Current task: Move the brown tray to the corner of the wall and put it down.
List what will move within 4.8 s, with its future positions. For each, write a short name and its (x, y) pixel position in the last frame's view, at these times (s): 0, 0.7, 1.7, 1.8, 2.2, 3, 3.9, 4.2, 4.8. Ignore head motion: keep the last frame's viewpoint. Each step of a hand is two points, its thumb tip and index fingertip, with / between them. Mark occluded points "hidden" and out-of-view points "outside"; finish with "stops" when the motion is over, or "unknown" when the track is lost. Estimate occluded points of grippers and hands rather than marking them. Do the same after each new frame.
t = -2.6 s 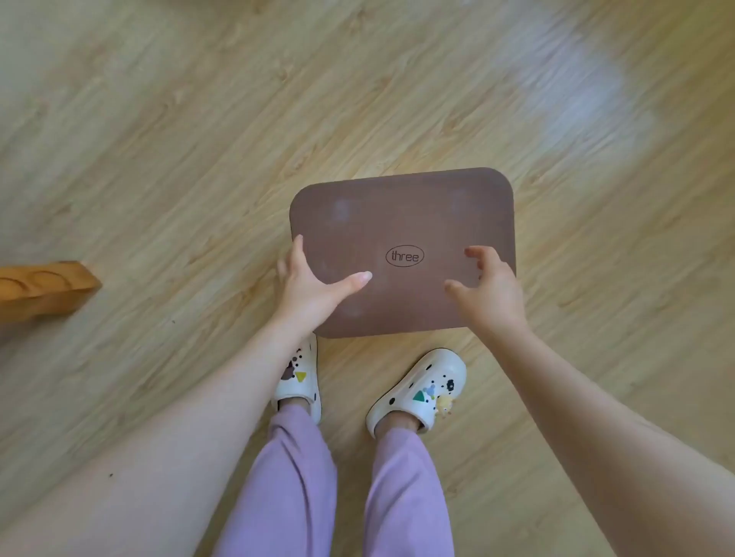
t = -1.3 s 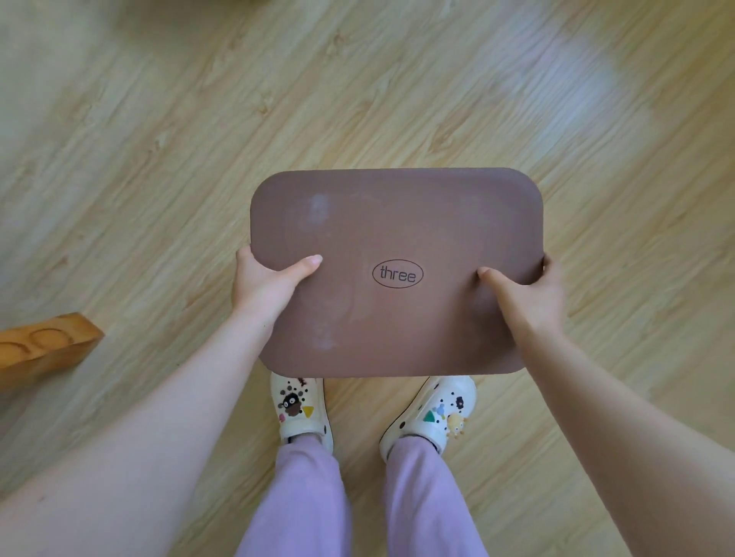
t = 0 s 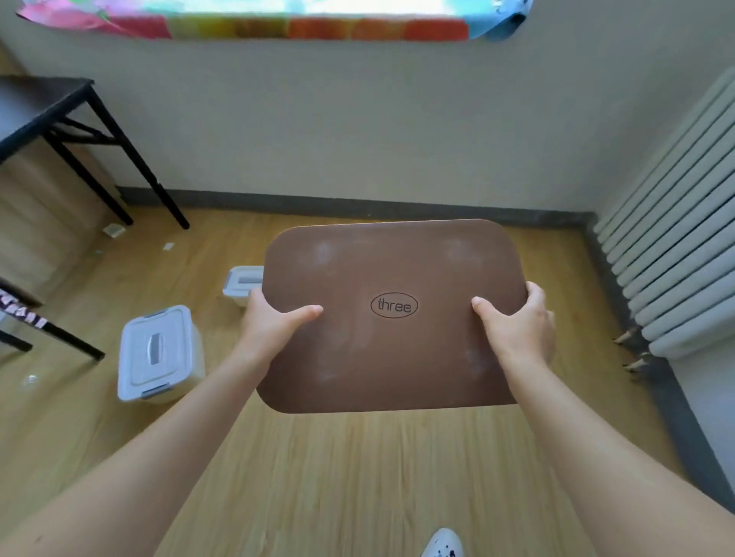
brown tray-like lidded box: (394, 312) (536, 237) (582, 137) (581, 141) (572, 159) (530, 227) (512, 240) (514, 237) (513, 243)
left hand: (322, 307)/(284, 282) (486, 199)/(446, 194) (553, 96)/(525, 102) (557, 100)/(529, 105) (557, 119)/(529, 127) (516, 195)/(501, 200) (501, 209)/(485, 212) (505, 210)/(488, 204) (537, 155)/(528, 149)
right hand: (477, 293)/(527, 281) (635, 221)/(679, 219) (658, 114)/(682, 115) (654, 114)/(676, 114) (634, 132)/(649, 133) (572, 204)/(583, 206) (552, 219)/(559, 220) (550, 214)/(558, 209) (558, 151)/(551, 150)

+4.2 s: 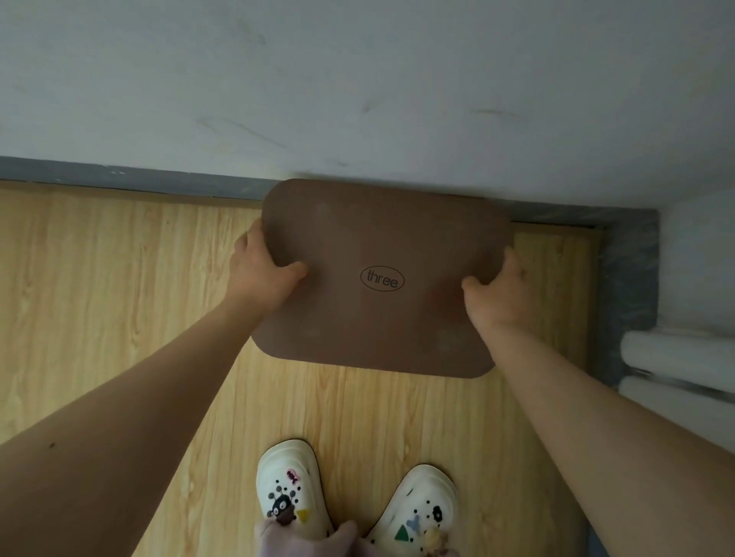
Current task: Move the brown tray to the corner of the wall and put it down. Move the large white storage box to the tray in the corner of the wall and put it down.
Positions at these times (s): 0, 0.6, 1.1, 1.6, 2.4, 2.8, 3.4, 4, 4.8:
left hand: (306, 262)/(261, 218) (100, 240)/(93, 61) unknown
right hand: (470, 275)/(508, 244) (439, 163)/(377, 103) unknown

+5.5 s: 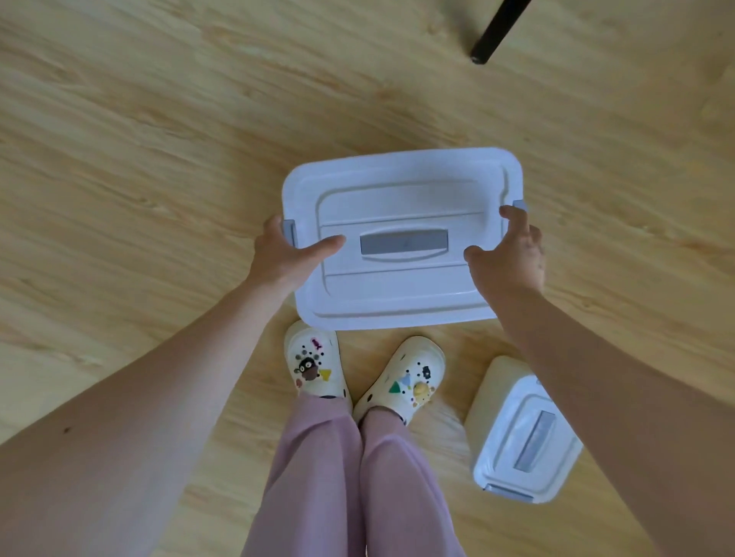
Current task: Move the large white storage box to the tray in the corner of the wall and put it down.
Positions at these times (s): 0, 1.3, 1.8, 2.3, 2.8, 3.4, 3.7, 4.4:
large white storage box: (404, 240) (443, 191) hidden hidden hidden hidden hidden hidden
left hand: (343, 235)/(288, 218) (320, 130)/(281, 141) unknown
right hand: (477, 251)/(502, 208) (568, 226)/(638, 212) unknown

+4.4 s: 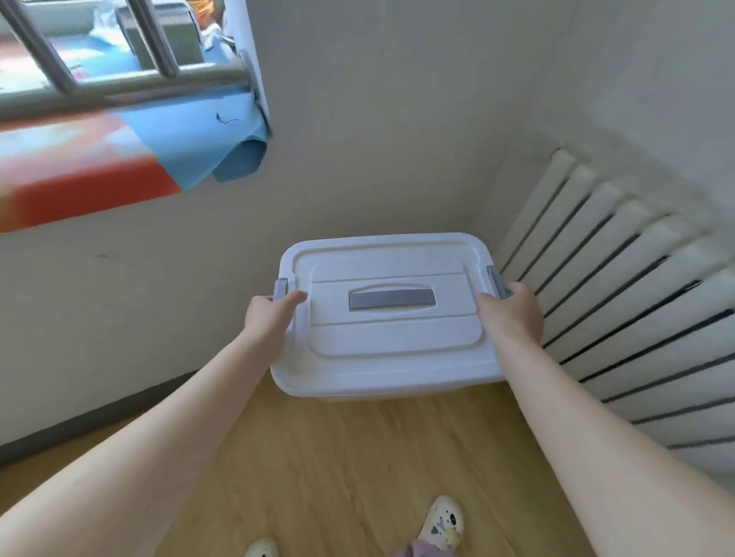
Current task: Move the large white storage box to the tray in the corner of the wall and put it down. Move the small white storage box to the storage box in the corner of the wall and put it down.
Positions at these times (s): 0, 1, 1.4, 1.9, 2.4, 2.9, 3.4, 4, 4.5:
large white storage box: (390, 310) (407, 263) (398, 289) (392, 294) (392, 295) (393, 291) (397, 284) stops
left hand: (305, 293)/(282, 310) (365, 259)/(353, 274) (363, 290)/(350, 300) (361, 302)/(347, 309) (366, 305)/(340, 307) (365, 304)/(338, 301) (358, 292)/(344, 284) (337, 310)/(307, 295) outside
right hand: (488, 298)/(497, 287) (453, 250)/(462, 238) (432, 276)/(438, 265) (424, 282)/(429, 270) (425, 289)/(433, 274) (418, 280)/(420, 266) (394, 259)/(385, 258) (352, 271)/(340, 275) outside

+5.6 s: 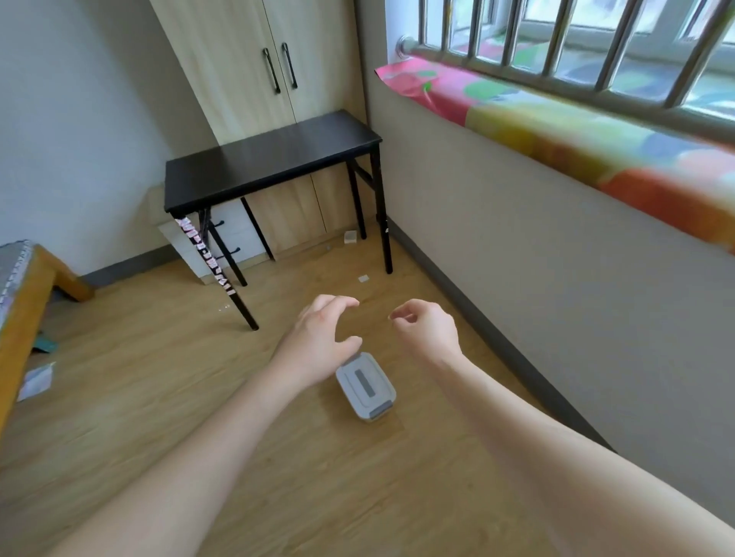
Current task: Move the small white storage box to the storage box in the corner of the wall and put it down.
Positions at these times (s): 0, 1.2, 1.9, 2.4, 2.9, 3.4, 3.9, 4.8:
small white storage box: (365, 385) (365, 385) (365, 385) (366, 392) (386, 366) (402, 306) (401, 247) (476, 332)
left hand: (359, 332)/(357, 298) (369, 281)/(376, 272) (365, 356)/(366, 342) (363, 368)/(358, 356) (380, 341)/(374, 329) (388, 278)/(384, 268) (378, 212)/(380, 202) (455, 267)/(468, 248)
right hand: (401, 314)/(391, 311) (389, 297)/(403, 296) (377, 381)/(392, 385) (377, 393)/(388, 406) (397, 366)/(412, 379) (412, 300)/(438, 312) (409, 240)/(442, 256) (490, 357)/(562, 412)

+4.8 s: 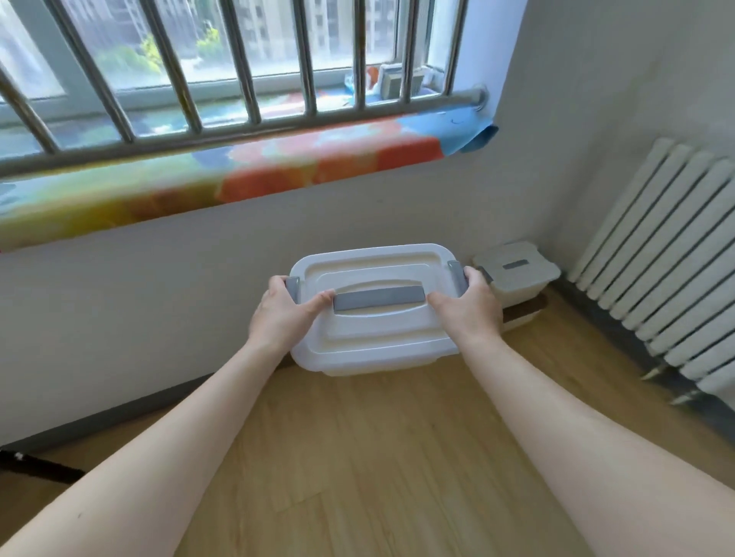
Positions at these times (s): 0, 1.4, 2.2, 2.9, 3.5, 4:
small white storage box: (378, 306) (725, 164) (636, 151) (558, 210) stops
left hand: (332, 287)/(294, 280) (631, 180)/(597, 183) (573, 189)/(546, 192) (527, 244)/(500, 249) stops
right hand: (431, 285)/(465, 265) (726, 176)/(714, 176) (617, 178)/(610, 175) (558, 240)/(553, 232) stops

